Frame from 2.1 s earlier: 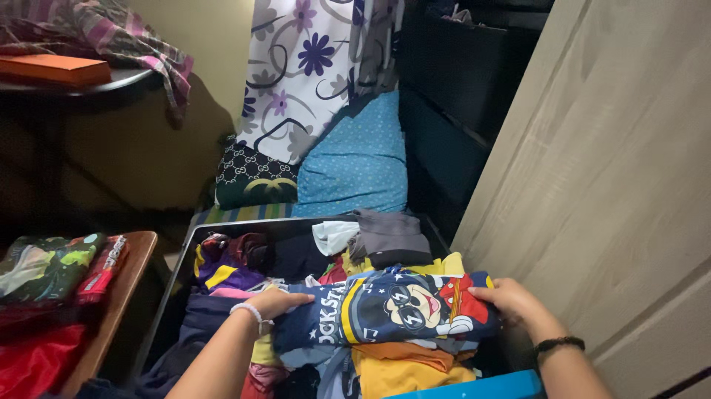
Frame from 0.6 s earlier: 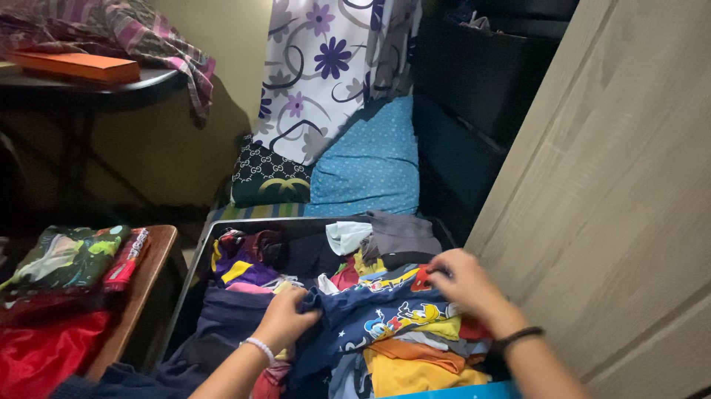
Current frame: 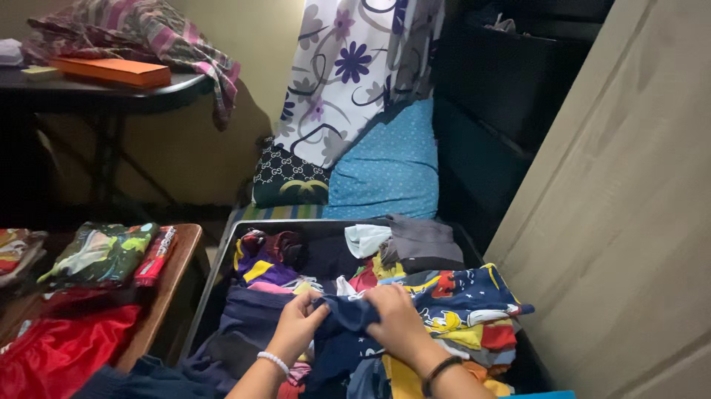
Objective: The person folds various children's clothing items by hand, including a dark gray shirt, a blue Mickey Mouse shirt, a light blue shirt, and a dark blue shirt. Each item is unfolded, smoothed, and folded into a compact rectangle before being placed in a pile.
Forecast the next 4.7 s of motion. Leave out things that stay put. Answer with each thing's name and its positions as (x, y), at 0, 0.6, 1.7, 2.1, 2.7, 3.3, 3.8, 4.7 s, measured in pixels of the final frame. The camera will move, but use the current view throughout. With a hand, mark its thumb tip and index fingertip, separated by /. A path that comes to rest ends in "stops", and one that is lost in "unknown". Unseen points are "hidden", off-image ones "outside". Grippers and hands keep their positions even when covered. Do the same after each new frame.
navy Mickey Mouse shirt: (411, 304) (397, 309) (402, 306) (403, 304) (409, 307) (410, 298) (430, 297) (403, 303)
left hand: (328, 305)/(326, 304) (362, 306)/(353, 280) (378, 328)/(363, 287) (381, 324)/(365, 280) (386, 333)/(372, 292) (396, 312)/(377, 273) (420, 287)/(418, 271) (418, 321)/(409, 285)
right hand: (367, 323)/(366, 299) (400, 283)/(402, 269) (477, 266)/(492, 272) (472, 258)/(479, 251) (444, 289)/(459, 267) (486, 300)/(504, 300) (514, 271)/(522, 264) (417, 305)/(418, 283)

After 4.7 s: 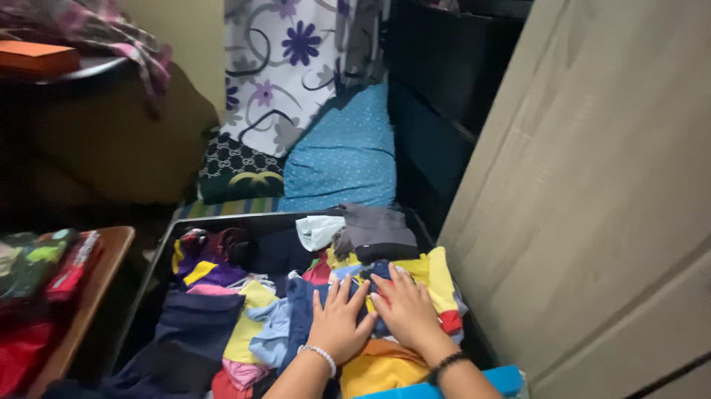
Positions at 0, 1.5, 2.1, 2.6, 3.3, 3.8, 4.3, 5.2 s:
navy Mickey Mouse shirt: (361, 297) (379, 314) (355, 306) (363, 301) (368, 298) (326, 286) (319, 271) (397, 227)
left hand: (375, 315)/(366, 278) (336, 283)/(356, 287) (342, 289)/(331, 273) (374, 313)/(357, 281) (372, 319)/(350, 298) (290, 278)/(333, 287) (310, 266)/(324, 267) (386, 220)/(371, 223)
right hand: (375, 298)/(377, 275) (372, 254)/(387, 245) (362, 283)/(364, 261) (375, 283)/(368, 266) (391, 284)/(406, 289) (344, 328)/(336, 303) (377, 314)/(386, 289) (378, 312)/(384, 289)

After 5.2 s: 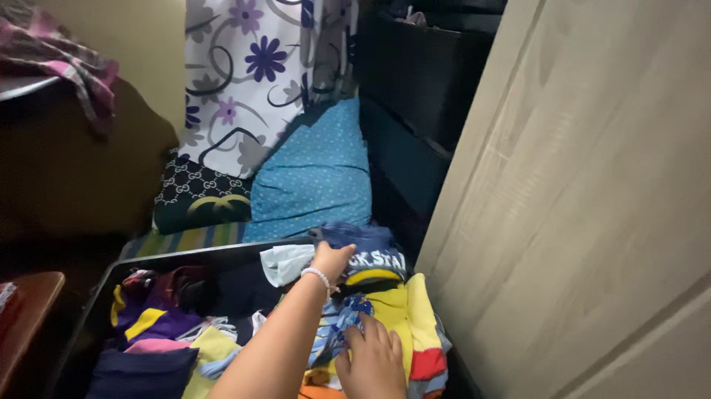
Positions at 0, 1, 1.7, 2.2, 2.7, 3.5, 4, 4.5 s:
light blue shorts: (222, 365) (222, 365) (243, 396) (209, 330) (208, 315) (207, 310) (237, 303) (220, 307)
left hand: (354, 246)/(339, 248) (212, 328)/(202, 318) (261, 398)/(259, 374) (196, 291)/(211, 287) (181, 284)/(188, 281) (203, 292)/(201, 274) (252, 306)/(249, 288) (210, 288)/(215, 280)
right hand: (344, 355)/(351, 327) (345, 357)/(351, 330) (343, 360)/(349, 328) (278, 283)/(266, 280) (266, 288)/(251, 286) (244, 323)/(252, 289) (267, 286)/(271, 282) (270, 297)/(280, 270)

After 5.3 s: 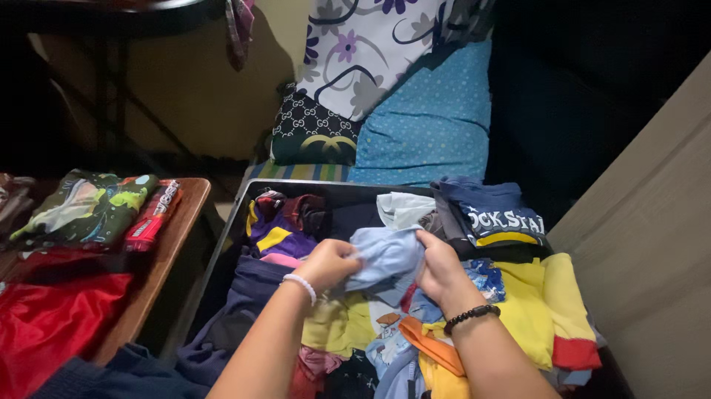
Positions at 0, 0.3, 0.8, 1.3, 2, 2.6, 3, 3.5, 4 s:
light blue shorts: (386, 259) (374, 258) (388, 253) (364, 258) (373, 256) (364, 259) (357, 253) (351, 250) (376, 253)
left hand: (364, 261)/(358, 263) (325, 220)/(340, 223) (357, 257)/(350, 244) (327, 219)/(342, 218) (326, 219)/(346, 223) (344, 236)/(351, 232) (315, 211)/(337, 216) (324, 215)/(344, 217) (330, 245)/(325, 236)
right hand: (416, 230)/(400, 230) (401, 235)/(395, 240) (421, 221)/(405, 215) (389, 246)/(382, 245) (414, 224)/(391, 232) (398, 237)/(413, 223) (409, 232)/(405, 232) (363, 264)/(361, 244) (457, 209)/(432, 206)

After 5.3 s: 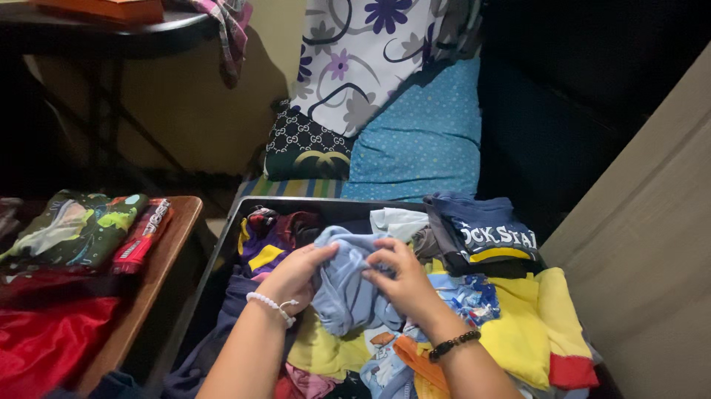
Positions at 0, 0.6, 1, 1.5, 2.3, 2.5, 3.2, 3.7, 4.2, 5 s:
light blue shorts: (349, 279) (334, 263) (375, 286) (347, 273) (360, 252) (372, 258) (384, 240) (345, 248) (359, 256) (365, 244)
left hand: (332, 244)/(340, 247) (318, 236)/(335, 227) (365, 301)/(386, 283) (275, 225)/(289, 228) (366, 248)/(359, 221) (364, 284)/(356, 254) (319, 235)/(298, 223) (305, 196)/(275, 180) (285, 218)/(295, 212) (284, 203)/(263, 200)
right hand: (365, 276)/(371, 266) (384, 249)/(372, 249) (386, 259)/(363, 267) (467, 209)/(465, 241) (400, 249)/(398, 234) (424, 240)/(421, 224) (486, 204)/(467, 195) (411, 256)/(422, 250) (443, 244)/(442, 234) (462, 241)/(472, 242)

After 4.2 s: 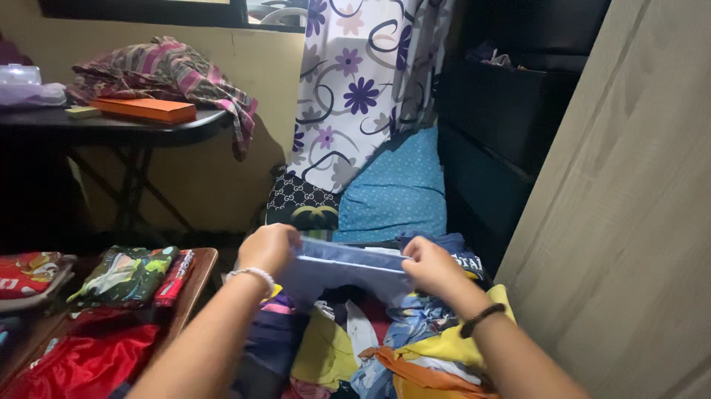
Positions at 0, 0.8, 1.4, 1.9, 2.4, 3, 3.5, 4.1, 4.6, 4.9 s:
light blue shorts: (347, 275) (349, 262) (350, 233) (347, 283) (357, 278) (364, 274) (358, 267) (392, 253) (411, 276) (409, 272)
left hand: (291, 249)/(299, 244) (292, 236)/(277, 235) (279, 274)/(274, 268) (286, 266)/(277, 274) (317, 228)/(330, 229) (361, 248)/(348, 233) (366, 225)/(355, 206) (391, 203)/(381, 202) (411, 211)/(408, 207) (398, 233)/(390, 232)
right hand: (406, 262)/(406, 255) (414, 256)/(424, 258) (427, 267)/(430, 264) (407, 264)/(415, 274) (392, 221)/(389, 221) (379, 220)/(378, 224) (400, 219)/(402, 219) (441, 221)/(430, 211) (444, 234)/(438, 215) (449, 229)/(448, 230)

